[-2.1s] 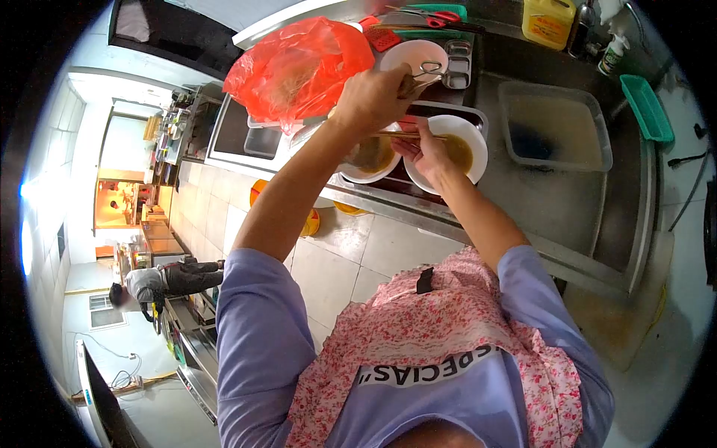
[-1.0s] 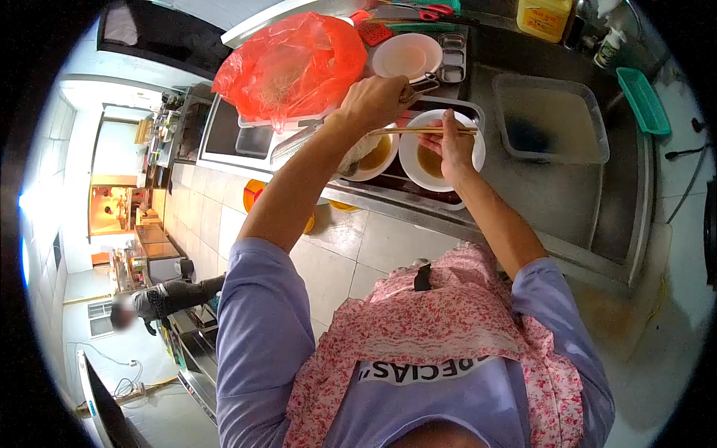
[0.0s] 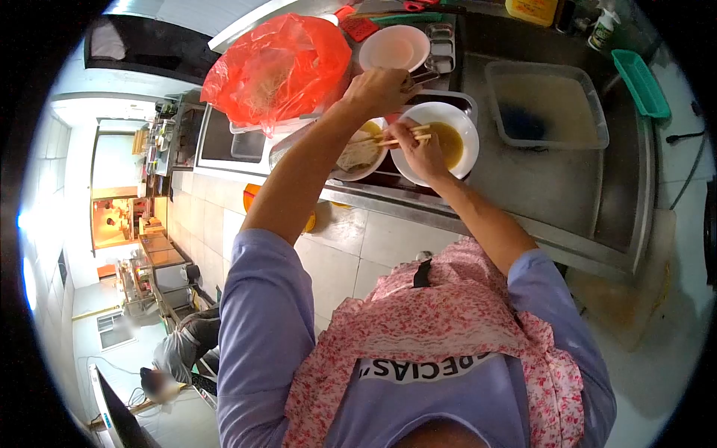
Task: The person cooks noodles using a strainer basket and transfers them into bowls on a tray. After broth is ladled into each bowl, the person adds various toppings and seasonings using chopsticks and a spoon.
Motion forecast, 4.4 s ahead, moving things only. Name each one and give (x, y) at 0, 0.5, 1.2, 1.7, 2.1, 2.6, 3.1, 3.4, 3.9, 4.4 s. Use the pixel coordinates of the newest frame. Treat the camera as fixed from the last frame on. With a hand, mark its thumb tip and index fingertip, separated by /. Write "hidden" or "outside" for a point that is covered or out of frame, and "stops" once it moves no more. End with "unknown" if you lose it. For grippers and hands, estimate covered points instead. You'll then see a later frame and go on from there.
metal noodle strainer basket: (294, 147) (284, 149) (266, 162) (254, 152) (210, 181) (179, 178) (227, 140) (245, 147) (224, 171) hidden
pair of wooden chopsticks: (394, 137) (405, 126) (396, 124) (392, 131) (400, 125) (367, 134) (347, 152) (340, 137) (348, 135) (258, 272)
left hand: (417, 90)/(399, 87) (406, 89)/(387, 87) (389, 86)/(371, 85) (371, 65)/(354, 63) (198, 111)/(196, 122) (159, 169)/(165, 175) (212, 130)/(218, 137) (240, 135)/(240, 143) (253, 267)/(255, 264) (310, 436)/(311, 436)
right hand: (393, 127)/(387, 135) (427, 109)/(412, 120) (396, 112)/(395, 115) (386, 122)/(382, 121) (401, 109)/(395, 114) (375, 111)/(376, 118) (351, 139)/(356, 140) (343, 132)/(348, 132) (350, 117)/(358, 109) (239, 263)/(249, 252)

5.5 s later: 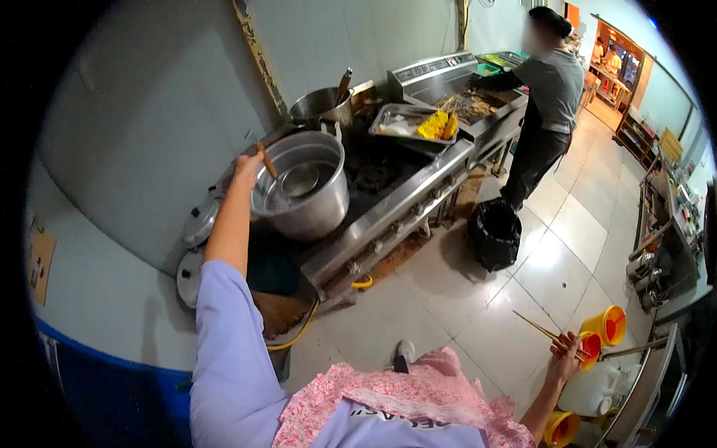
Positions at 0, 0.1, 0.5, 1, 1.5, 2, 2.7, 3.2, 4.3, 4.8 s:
wooden-handled noodle strainer basket: (299, 181) (301, 174) (308, 154) (263, 133) (238, 132) (235, 126) (234, 137) (233, 153) (270, 166) (405, 212)
pair of wooden chopsticks: (549, 334) (539, 306) (529, 288) (497, 269) (485, 269) (473, 272) (455, 263) (451, 258) (453, 361) outside
portion of white noodles: hidden hidden (309, 183) (280, 158) (265, 160) (258, 150) (265, 153) (270, 157) (280, 175) (387, 169)
left hand: (263, 153)/(251, 156) (266, 147)/(250, 152) (288, 149)/(284, 151) (239, 93)/(237, 108) (217, 107)/(221, 122) (208, 109)/(215, 115) (204, 103)/(214, 111) (220, 108)/(226, 117) (253, 124)/(255, 125) (425, 95)/(418, 63)
right hand: (579, 338)/(571, 333) (571, 307)/(562, 304) (561, 287)/(552, 285) (532, 270)/(524, 268) (516, 267)/(506, 267) (498, 270)/(490, 270) (480, 259)/(473, 258) (468, 252)/(461, 252) (473, 370)/(468, 364) outside

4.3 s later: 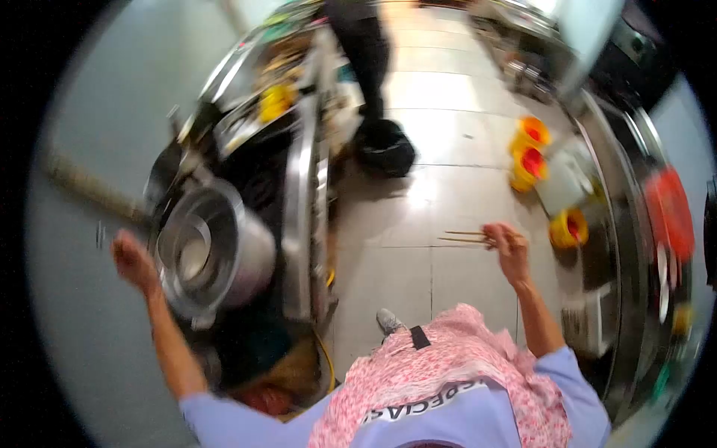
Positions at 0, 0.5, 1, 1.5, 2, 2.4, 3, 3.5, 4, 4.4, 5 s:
wooden-handled noodle strainer basket: (186, 246) (330, 133) (674, 242) (680, 292) (678, 275) (674, 267) (668, 256) (667, 252) (676, 258) (686, 258) (659, 208)
pair of wooden chopsticks: (476, 236) (603, 302) (656, 356) (687, 313) (677, 318) (669, 321) (666, 322) (672, 319) (679, 324) (668, 319) (669, 314)
portion of white noodles: (193, 256) (292, 143) (675, 250) (689, 298) (681, 299) (675, 299) (667, 299) (666, 300) (668, 296) (668, 296) (666, 289)
left hand: (132, 235)/(134, 235) (329, 20)/(292, 4) (705, 222)/(703, 224) (700, 304)/(702, 298) (685, 322)/(689, 323) (683, 325)/(685, 321) (679, 320)/(681, 312) (676, 319)/(677, 312) (688, 316)/(689, 310) unknown
right hand: (496, 226)/(488, 228) (611, 297)/(603, 296) (660, 363)/(658, 356) (691, 316)/(690, 311) (675, 313)/(674, 313) (672, 325)/(671, 319) (668, 329)/(667, 324) (675, 316)/(672, 315) (682, 322)/(680, 320) (671, 324)/(669, 319) (674, 319)/(670, 315)

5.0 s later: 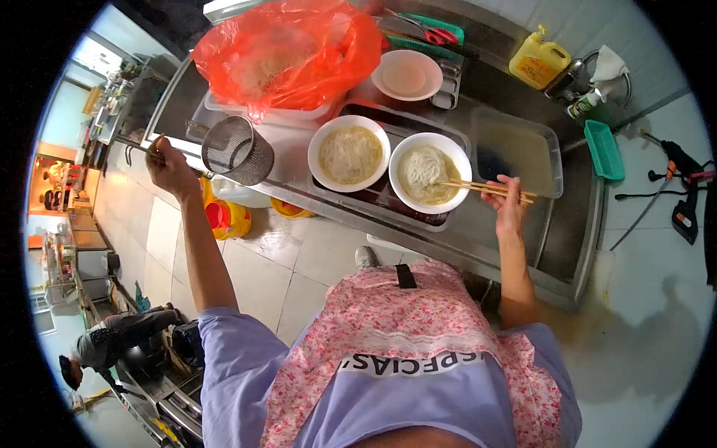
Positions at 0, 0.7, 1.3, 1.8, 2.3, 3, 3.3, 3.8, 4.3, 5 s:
pair of wooden chopsticks: (487, 189) (492, 198) (497, 193) (490, 196) (497, 154) (298, 45) (325, 80) (384, 167) (372, 151) (393, 184)
portion of white noodles: (350, 155) (350, 155) (350, 155) (350, 155) (350, 155) (350, 155) (350, 155) (350, 155) (332, 143) (346, 157)
left hand: (163, 137)/(166, 139) (166, 127)/(165, 129) (170, 127)/(163, 127) (172, 171)/(160, 179) (191, 205)/(185, 206) (175, 161)/(156, 156) (174, 164)/(159, 157) (224, 186)/(215, 174) (260, 188)/(255, 173) (253, 191)/(250, 179)
right hand: (516, 179)/(499, 179) (522, 194)/(508, 188) (535, 197)/(520, 189) (527, 198)/(508, 195) (528, 138)/(512, 134) (260, 72)/(252, 60) (197, 60)/(203, 44) (405, 158)/(396, 166) (402, 147)/(388, 151) (427, 179)/(405, 183)

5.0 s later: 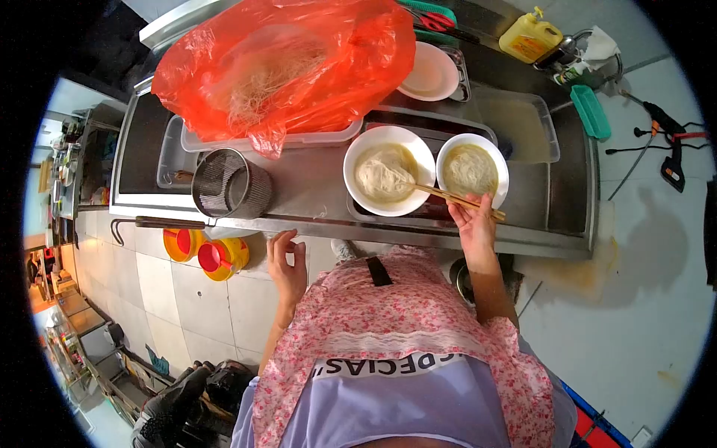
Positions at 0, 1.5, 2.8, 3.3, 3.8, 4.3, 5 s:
pair of wooden chopsticks: (457, 200) (506, 251) hidden (524, 303) (276, 357) outside outside
rectangular metal tray: (432, 170) (427, 165) (433, 236) (444, 381) (418, 393) (408, 409) (388, 404)
white bowl: (389, 170) (387, 171) (410, 292) (468, 383) (467, 392) (454, 400) (427, 382)
white bowl: (472, 171) (466, 175) (475, 184) (446, 368) (370, 393) (364, 415) (345, 419)
portion of white noodles: (385, 175) (377, 172) (395, 269) (443, 353) (445, 369) (434, 380) (413, 363)
portion of white noodles: (469, 170) (466, 175) (475, 189) (451, 370) (374, 395) (368, 417) (349, 420)
left hand: (300, 244)/(294, 233) (363, 206)/(360, 187) (449, 344)/(434, 327) (522, 395)/(500, 390) (501, 352)/(489, 368) (477, 372)/(467, 376) (442, 353)/(440, 360)
right hand: (492, 192)/(469, 197) (486, 215)/(486, 207) (519, 191)/(507, 177) (526, 315)/(497, 314) (285, 402)/(272, 406) outside outside

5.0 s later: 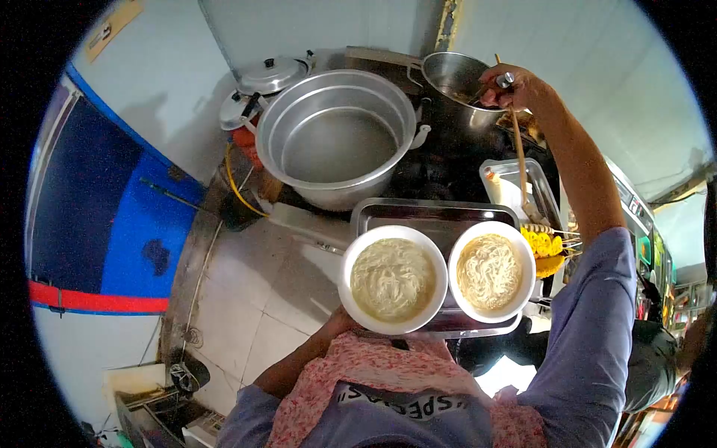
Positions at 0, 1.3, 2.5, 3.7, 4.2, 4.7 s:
pair of wooden chopsticks: (516, 137) (550, 142) (645, 263) hidden hidden outside
rectangular metal tray: (441, 267) (439, 269) (443, 273) (441, 288) (445, 285) (443, 277)
white bowl: (492, 271) (489, 274) (491, 276) (487, 289) (489, 287) (489, 279)
long metal ladle: (479, 95) (481, 103) (557, 123) (488, 338) (506, 330) (570, 251)
portion of white noodles: (490, 271) (487, 275) (489, 276) (485, 289) (486, 288) (486, 280)
left hand: (370, 327)/(371, 305) (364, 323)/(366, 306) (364, 326)/(365, 310) (362, 317)/(378, 292) (363, 310)/(376, 297) (364, 311)/(375, 291)
right hand: (482, 74)/(489, 84) (510, 91)/(514, 100) (656, 190)/(627, 163) outside outside outside/(594, 417)

